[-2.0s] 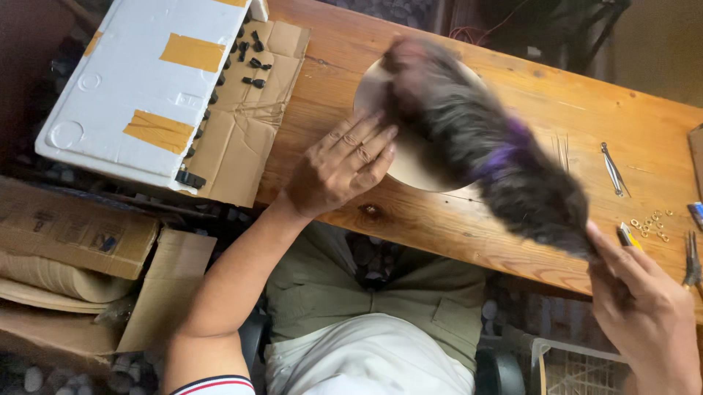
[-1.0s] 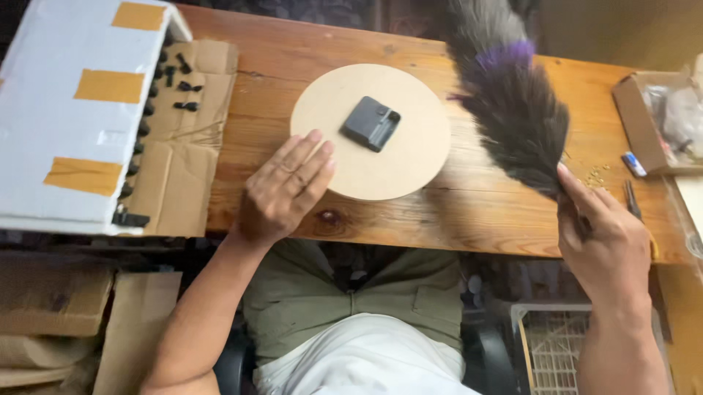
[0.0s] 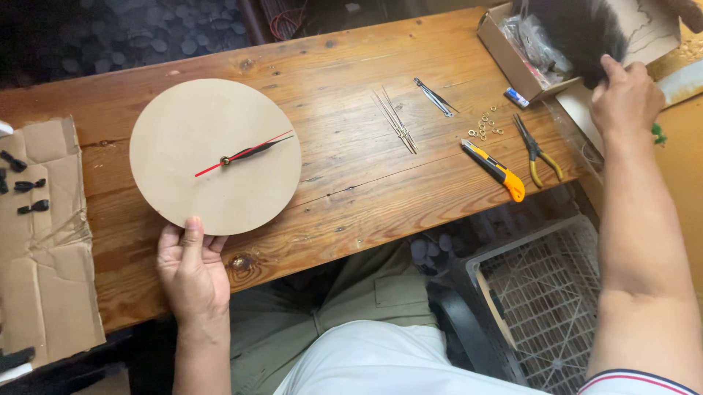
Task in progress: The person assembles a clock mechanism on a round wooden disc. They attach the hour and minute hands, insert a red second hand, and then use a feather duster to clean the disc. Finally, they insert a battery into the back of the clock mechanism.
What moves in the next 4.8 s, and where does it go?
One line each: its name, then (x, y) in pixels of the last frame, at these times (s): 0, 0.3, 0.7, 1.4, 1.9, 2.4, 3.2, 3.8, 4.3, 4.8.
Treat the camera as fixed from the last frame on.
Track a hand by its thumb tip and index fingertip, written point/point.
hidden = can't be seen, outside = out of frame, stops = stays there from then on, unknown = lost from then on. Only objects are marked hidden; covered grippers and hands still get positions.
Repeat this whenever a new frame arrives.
round wooden clock: (215, 157) (236, 159) (242, 164) (246, 171) (243, 169) (244, 168) (230, 194) (200, 250) (206, 260) (249, 249)
dark feather duster with purple band: (577, 33) (577, 46) (586, 53) (575, 45) hidden hidden hidden hidden hidden hidden
blue and white AA battery: (516, 98) (516, 98) (516, 98) (516, 98) hidden hidden (313, 215) (294, 218) (282, 222) (307, 205)
left hand: (194, 227)/(188, 211) (203, 220)/(202, 211) (203, 220)/(203, 209) (208, 225)/(206, 216) (204, 226)/(206, 214) (191, 222)/(201, 203) (226, 227)/(256, 216) (243, 240)/(265, 238) (246, 253)/(269, 243) (249, 249)/(269, 243)
right hand: (605, 82)/(604, 56) (593, 94)/(604, 62) (588, 90)/(612, 64) (604, 78)/(606, 73) (506, 85)/(499, 82) (510, 71)/(512, 81) (321, 230)/(309, 207) (305, 233)/(296, 214) (306, 226)/(287, 208) (327, 209)/(325, 202)

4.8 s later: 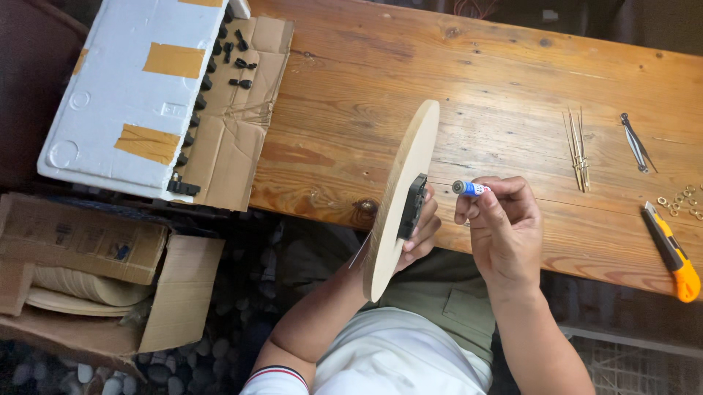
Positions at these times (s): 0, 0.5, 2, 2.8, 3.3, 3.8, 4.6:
round wooden clock: (402, 201) (406, 223) (366, 227) (416, 207) (406, 183) (415, 168) (420, 164)
blue and white AA battery: (470, 189) (468, 206) (453, 253) (505, 247) (513, 221) (457, 210) (422, 188)
left hand: (402, 201)/(421, 205) (411, 191)/(424, 209) (363, 155)/(412, 140) (352, 189)/(358, 191) (360, 168)/(354, 183) (373, 163)/(364, 179) (386, 166)/(382, 174)
right hand: (489, 202)/(489, 195) (493, 199)/(485, 191) (444, 259)/(440, 265) (492, 245)/(488, 249) (517, 210)/(510, 209) (476, 209)/(480, 202) (426, 186)/(436, 180)

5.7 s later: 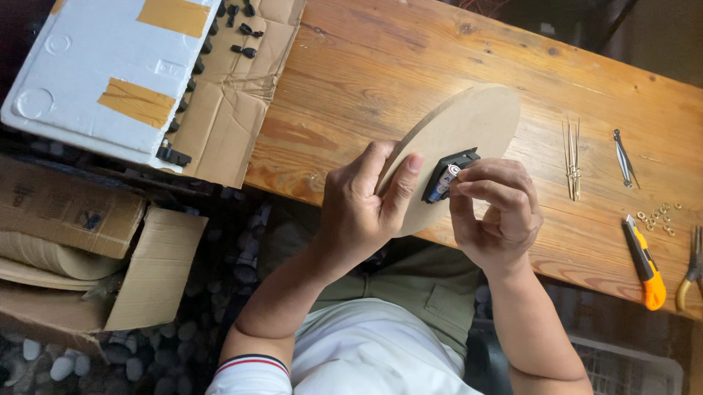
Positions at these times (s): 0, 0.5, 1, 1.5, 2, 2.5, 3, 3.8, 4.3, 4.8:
round wooden clock: (447, 159) (445, 163) (446, 166) (465, 159) (461, 181) (457, 180) (456, 181) (451, 157) (461, 141) (454, 140)
left hand: (415, 165)/(409, 171) (418, 175)/(409, 175) (423, 184)/(414, 183) (440, 207)/(434, 193) (423, 249)/(436, 238) (423, 248)/(438, 237) (423, 248)/(438, 237) (407, 212)/(412, 196) (394, 147)/(414, 147) (397, 153)/(405, 152)
right hand: (456, 182)/(460, 195) (451, 182)/(453, 197) (449, 188)/(449, 202) (561, 182)/(528, 178) (562, 177)/(540, 173) (553, 182)/(538, 177) (554, 182)/(537, 179) (531, 188)/(518, 183) (525, 186)/(509, 186) (511, 182)/(494, 185)

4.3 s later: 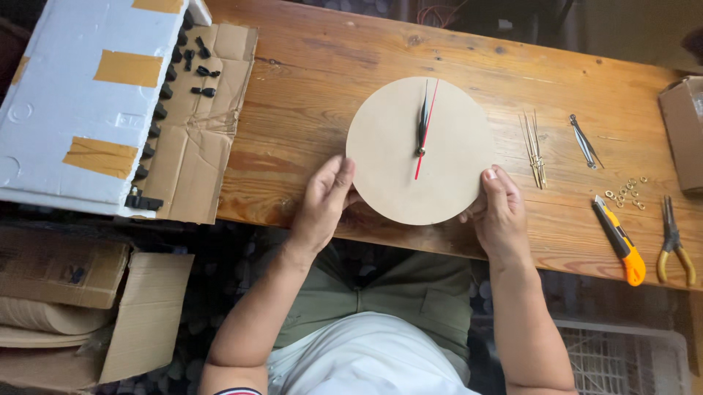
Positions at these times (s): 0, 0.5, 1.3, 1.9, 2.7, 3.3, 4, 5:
left hand: (351, 166)/(372, 162) (358, 171)/(366, 168) (361, 173)/(369, 168) stops
right hand: (491, 183)/(477, 185) (478, 181)/(462, 186) (482, 186)/(465, 191) (483, 183)/(466, 188) (481, 180)/(464, 184) (481, 180)/(464, 183) (481, 182)/(463, 189) (492, 184)/(474, 188)

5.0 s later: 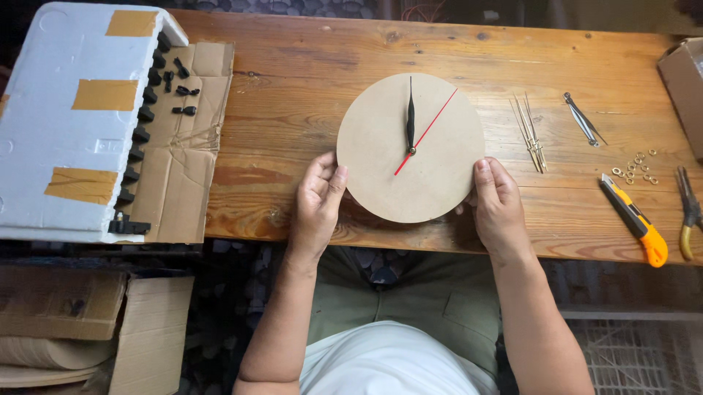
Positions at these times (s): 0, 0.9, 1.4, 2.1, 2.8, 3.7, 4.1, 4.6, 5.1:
round wooden clock: (411, 148) (407, 148) (408, 144) (410, 142) (420, 154) (369, 179) (374, 173) (343, 199) (343, 205)
blue and white AA battery: hidden hidden hidden hidden hidden (397, 190) (395, 189) (377, 208) (380, 209)
right hand: (484, 172)/(466, 179) (477, 168)/(470, 191) (477, 166)/(471, 189) (486, 167)/(469, 171) (514, 163)/(488, 164) (411, 200)/(422, 192) (404, 197)/(414, 188) (394, 213)/(409, 209) (396, 213)/(410, 212)

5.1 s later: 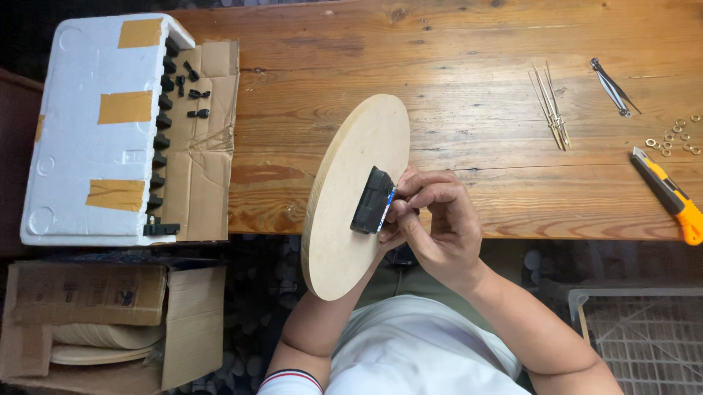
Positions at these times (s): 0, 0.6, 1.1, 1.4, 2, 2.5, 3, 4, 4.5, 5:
round wooden clock: (356, 196) (378, 190) (399, 195) (407, 194) (419, 191) (420, 192) (423, 188) (444, 169) (437, 165) (421, 171)
blue and white AA battery: (387, 207) (398, 211) hidden hidden hidden hidden hidden hidden hidden (669, 149)
left hand: (365, 185)/(377, 200) (385, 166)/(403, 187) (398, 159)/(416, 186) (403, 154)/(424, 182) (414, 155)/(433, 179) (413, 155)/(432, 179) (411, 156)/(428, 181) (413, 144)/(431, 157) (399, 157)/(419, 160) (409, 140)/(433, 161)
right hand: (403, 210)/(416, 209) (395, 224)/(414, 201) (401, 233)/(425, 182) (408, 233)/(435, 169) (409, 232)/(435, 172) (410, 231)/(436, 172) (418, 223)/(435, 171) (443, 223)/(461, 195) (457, 202)/(458, 188) (701, 150)/(664, 146)

